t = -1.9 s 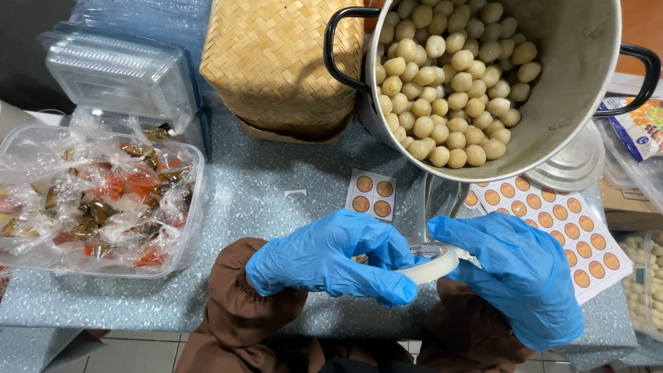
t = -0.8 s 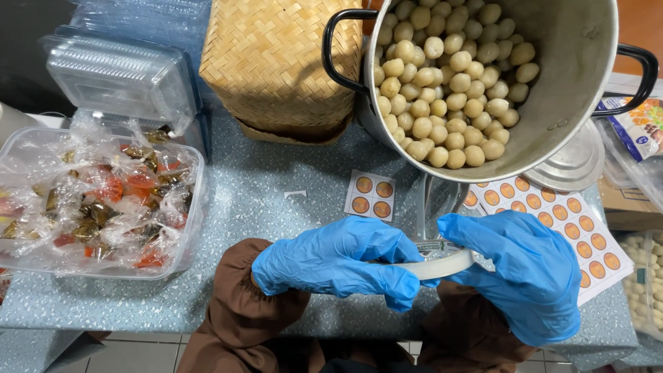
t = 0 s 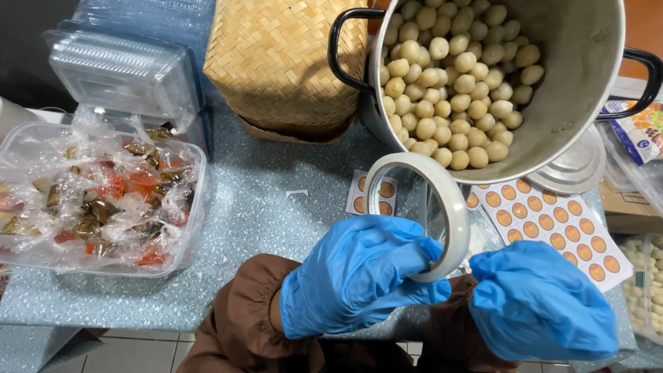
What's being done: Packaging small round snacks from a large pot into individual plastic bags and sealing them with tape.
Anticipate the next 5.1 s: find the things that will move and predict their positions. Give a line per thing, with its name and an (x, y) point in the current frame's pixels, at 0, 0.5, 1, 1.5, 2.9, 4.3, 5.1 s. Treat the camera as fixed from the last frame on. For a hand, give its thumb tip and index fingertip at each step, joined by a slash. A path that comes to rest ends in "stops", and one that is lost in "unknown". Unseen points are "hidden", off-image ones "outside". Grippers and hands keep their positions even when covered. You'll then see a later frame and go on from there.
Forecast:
roll of clear tape: (417, 216) (425, 229) (414, 228) (400, 223) (384, 174) (375, 169) (384, 168)
left hand: (447, 293)/(434, 257) (437, 283)/(454, 260) (427, 278)/(440, 258) (419, 271)/(430, 249) (434, 224)/(414, 196) (403, 205)/(407, 181) (404, 214)/(410, 188)
right hand: (498, 274)/(563, 292) (342, 192)/(327, 165) (491, 209)/(487, 188) (465, 246)/(513, 285) (426, 212)/(485, 227) (425, 202)/(453, 222) (423, 205)/(458, 223)

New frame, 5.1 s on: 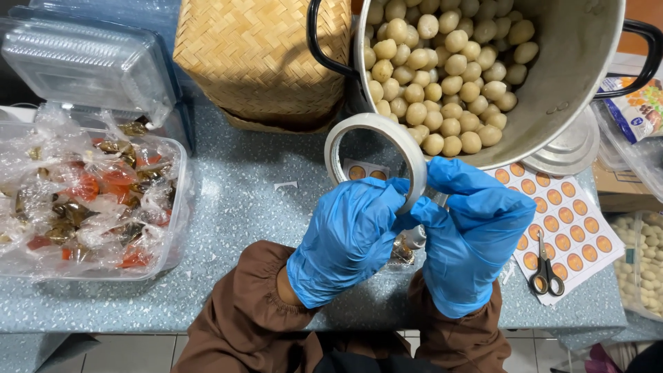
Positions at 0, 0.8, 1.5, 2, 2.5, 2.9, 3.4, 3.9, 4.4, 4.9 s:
roll of clear tape: (375, 164) (369, 159) (386, 172) (386, 169) (386, 175) (391, 181) (390, 182) (383, 176) (385, 177) (389, 184)
left hand: (397, 211)/(403, 184) (397, 193)/(399, 174) (421, 228)/(413, 200) (404, 208)/(413, 192) (405, 210)/(415, 193) (427, 244)/(416, 206) (415, 232)/(416, 207) (409, 197)/(395, 207) (407, 210)/(410, 196) (428, 234)/(417, 203)
right hand: (417, 202)/(453, 219) (411, 198)/(443, 221) (457, 196)/(565, 216) (448, 200)/(565, 226) (438, 191)/(492, 204) (484, 190)/(525, 223) (442, 220)/(588, 251) (445, 190)/(556, 215) (437, 193)/(444, 208) (439, 232)/(566, 237)

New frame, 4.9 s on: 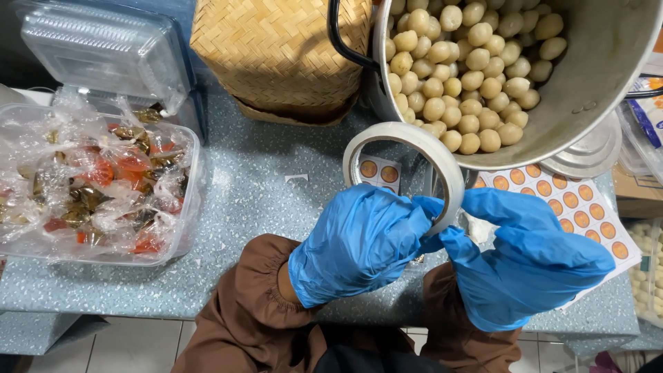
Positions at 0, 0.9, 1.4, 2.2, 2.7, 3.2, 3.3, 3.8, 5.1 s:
roll of clear tape: (403, 180) (401, 155) (397, 167) (401, 182) (393, 184) (384, 179) (383, 171) (396, 183) (380, 165)
left hand: (443, 233)/(434, 201) (423, 216)/(424, 188) (436, 230)/(419, 209) (427, 223)/(429, 209) (420, 227)/(422, 214) (417, 227)/(417, 211) (415, 217)/(418, 199) (420, 222)/(428, 203) (421, 223)/(418, 194)
right hand: (451, 231)/(585, 242) (493, 241)/(531, 255) (505, 223)/(631, 277) (479, 225)/(573, 281) (453, 215)/(559, 270) (454, 229)/(514, 253) (467, 237)/(512, 259) (549, 261)/(543, 275) (433, 238)/(530, 246)

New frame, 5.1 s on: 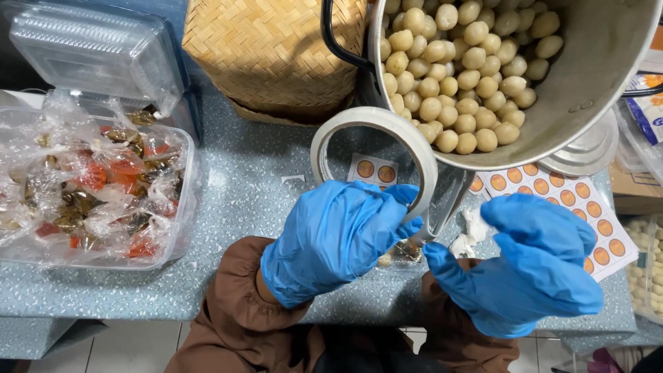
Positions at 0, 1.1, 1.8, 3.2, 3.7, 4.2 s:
roll of clear tape: (374, 166) (414, 185) (413, 194) (424, 230) (429, 269) (355, 241)
left hand: (416, 223)/(411, 194) (445, 240)/(414, 213) (402, 220)/(431, 145) (451, 294)/(473, 187) (432, 330)/(484, 212) (369, 298)/(383, 166)
right hand: (428, 238)/(524, 246) (495, 185)/(568, 200) (523, 180)/(623, 211) (506, 165)/(514, 174) (477, 202)/(616, 192) (617, 259)/(619, 251)

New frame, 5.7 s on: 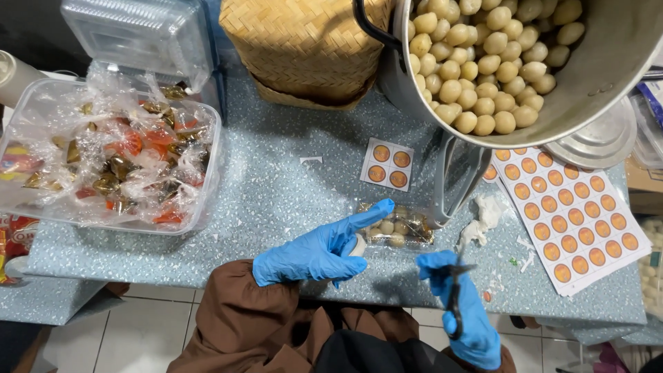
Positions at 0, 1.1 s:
roll of clear tape: (352, 247) (347, 261)
black-handled scissors: (457, 285) (392, 290)
left hand: (366, 264)/(388, 205) (362, 285)/(403, 236)
right hand: (438, 314)/(425, 261) (399, 309)/(392, 297)

